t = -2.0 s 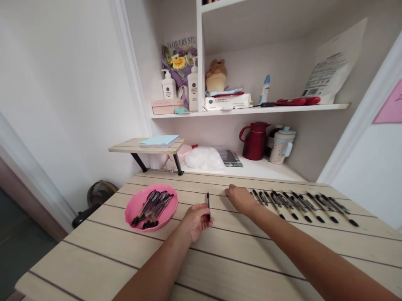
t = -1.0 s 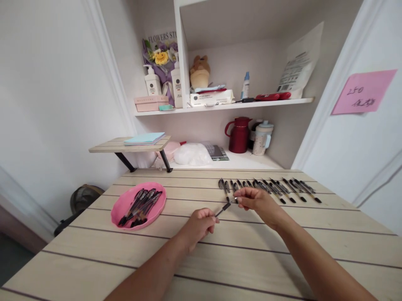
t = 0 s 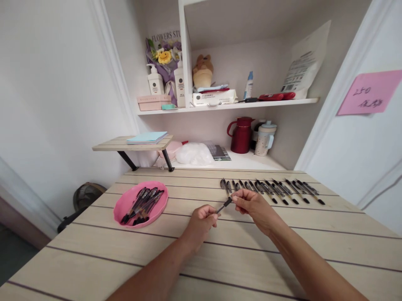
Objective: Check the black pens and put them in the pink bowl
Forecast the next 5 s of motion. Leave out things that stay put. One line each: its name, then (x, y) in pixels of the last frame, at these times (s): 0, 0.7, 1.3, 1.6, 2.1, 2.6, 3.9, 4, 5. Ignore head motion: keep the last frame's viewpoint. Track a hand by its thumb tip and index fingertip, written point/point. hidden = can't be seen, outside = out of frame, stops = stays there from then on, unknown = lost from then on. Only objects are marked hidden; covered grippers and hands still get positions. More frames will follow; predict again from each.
black pen: (222, 207) (223, 207) (222, 208) (222, 208) (222, 208) (222, 208) (204, 194) (206, 194) (219, 205)
clear and black pen cap: (222, 184) (222, 184) (222, 184) (222, 184) (222, 184) (222, 184) (212, 184) (215, 183) (226, 195)
left hand: (220, 217)/(220, 217) (221, 217)/(220, 217) (222, 216)/(219, 217) (221, 216)/(220, 217) (221, 217)/(219, 218) (220, 217)/(218, 218) (204, 203)/(205, 206) (205, 204)/(206, 207) (216, 215)/(215, 216)
right hand: (231, 197)/(235, 201) (233, 199)/(228, 194) (231, 197)/(231, 196) (231, 197)/(231, 197) (231, 198)/(232, 200) (231, 198)/(231, 199) (212, 189)/(214, 188) (214, 188)/(218, 189) (224, 195)/(225, 194)

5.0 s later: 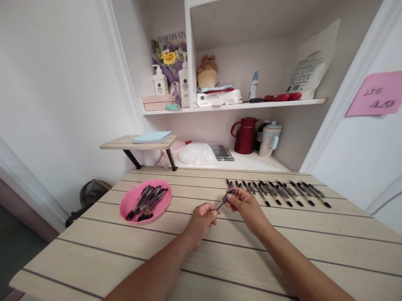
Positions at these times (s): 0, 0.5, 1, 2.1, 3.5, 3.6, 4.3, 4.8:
black pen: (222, 204) (219, 204) (150, 197) hidden hidden hidden hidden hidden
black pen: (229, 184) (229, 184) (229, 184) (204, 204) (231, 211) stops
left hand: (219, 213)/(218, 215) (215, 212)/(217, 212) (145, 199)/(144, 199) (208, 201)/(211, 208) (228, 225)/(230, 231) (229, 226)/(231, 232) stops
right hand: (227, 195)/(228, 193) (225, 196)/(226, 197) (249, 205)/(249, 208) (231, 191)/(232, 192) (249, 192)/(248, 188) (247, 191)/(246, 188) (239, 200)/(239, 203) (240, 202)/(237, 201)

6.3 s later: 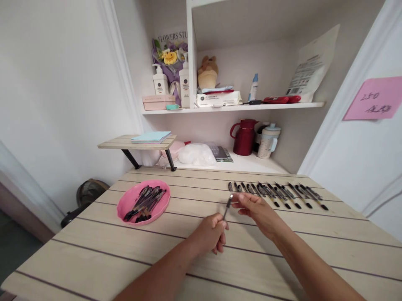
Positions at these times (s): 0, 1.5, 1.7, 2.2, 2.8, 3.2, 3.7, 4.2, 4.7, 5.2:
black pen: (227, 209) (225, 207) (225, 208) (210, 187) (147, 197) hidden hidden hidden hidden hidden
black pen: (236, 186) (236, 186) (236, 186) (236, 186) (236, 186) (238, 194) (214, 209) (220, 208) (226, 215) (246, 216)
clear and black pen cap: (230, 186) (228, 193) (229, 194) (212, 178) hidden hidden hidden hidden hidden hidden
left hand: (225, 224)/(228, 230) (224, 221)/(227, 227) (224, 223)/(227, 228) (209, 204)/(210, 209) (146, 207)/(141, 208) (213, 209)/(213, 210) (214, 206)/(217, 215) (228, 220)/(227, 227) (229, 224)/(231, 230) (233, 232)/(236, 238)
right hand: (240, 194)/(233, 195) (227, 197)/(228, 198) (227, 198)/(228, 201) (233, 194)/(231, 193) (252, 194)/(252, 197) (238, 201)/(237, 195) (237, 200)/(236, 199) (245, 196)/(244, 191) (247, 202)/(247, 206) (250, 196)/(248, 195)

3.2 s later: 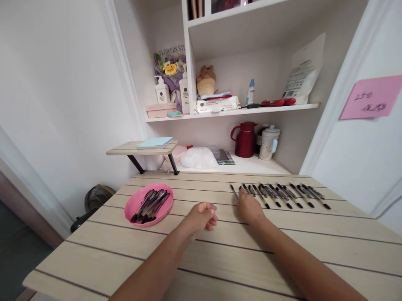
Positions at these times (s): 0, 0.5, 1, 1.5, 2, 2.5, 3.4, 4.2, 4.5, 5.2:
black pen: (235, 192) (212, 205) (216, 203) (221, 208) (238, 209) (238, 206) (240, 207) (241, 207) (237, 208) (232, 208)
left hand: (215, 209)/(216, 210) (217, 207)/(219, 216) (230, 220)/(230, 227) (231, 223)/(234, 230) (235, 232)/(238, 237) (235, 231)/(239, 238) (234, 230)/(238, 237) (235, 230)/(238, 237) (235, 231)/(238, 237) (233, 228)/(236, 234)
right hand: (240, 202)/(239, 197) (239, 201)/(238, 201) (247, 197)/(246, 193) (249, 203)/(249, 207) (250, 196)/(248, 195) (248, 203)/(243, 203) (246, 205)/(245, 204) (245, 204)/(242, 203) (243, 204)/(243, 204) (247, 194)/(245, 194)

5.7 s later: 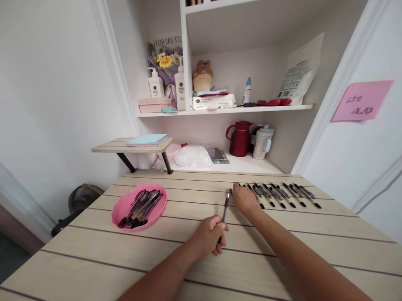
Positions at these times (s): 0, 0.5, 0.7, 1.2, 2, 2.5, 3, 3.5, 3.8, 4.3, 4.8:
black pen: (225, 212) (232, 215) (235, 219) (235, 219) (197, 186) (145, 203) hidden hidden hidden hidden hidden
black pen: (246, 192) (246, 192) (246, 192) (246, 192) (246, 192) (246, 192) (250, 196) (224, 213) (229, 213) (238, 217) (256, 222)
clear and black pen cap: hidden (252, 197) (253, 197) (244, 207) (205, 179) hidden hidden hidden hidden hidden hidden
left hand: (224, 227)/(228, 233) (229, 230)/(231, 239) (231, 233)/(233, 241) (230, 231)/(229, 238) (188, 199)/(187, 202) (147, 206)/(142, 209) (238, 231)/(239, 231) (222, 210)/(225, 219) (233, 221)/(231, 225) (237, 229)/(239, 232) (241, 239)/(246, 240)
right hand: (235, 197)/(233, 192) (251, 200)/(250, 196) (256, 196)/(253, 194) (243, 208)/(247, 213) (246, 205)/(246, 214) (257, 205)/(258, 210) (249, 203)/(250, 205) (241, 202)/(243, 205) (248, 193)/(248, 191) (248, 200)/(246, 202) (259, 199)/(256, 195)

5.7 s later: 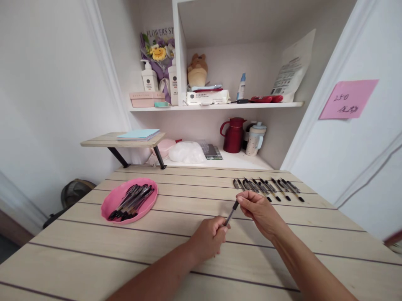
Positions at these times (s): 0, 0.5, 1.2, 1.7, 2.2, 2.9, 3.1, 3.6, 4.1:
black pen: (231, 214) (230, 213) (230, 214) (230, 214) (230, 214) (186, 185) (140, 188) (139, 196) (141, 194)
left hand: (226, 230)/(231, 232) (225, 230)/(231, 231) (225, 230)/(231, 230) (225, 229)/(230, 231) (225, 229)/(230, 232) (181, 197)/(182, 196) (137, 200)/(135, 204) (131, 211)/(134, 202) (135, 202)/(137, 202)
right hand: (238, 198)/(239, 201) (239, 197)/(235, 198) (239, 199)/(239, 202) (238, 200)/(235, 199) (237, 198)/(234, 197) (237, 201)/(233, 203) (233, 204)/(231, 206) (231, 208)/(235, 215) (242, 188)/(244, 191)

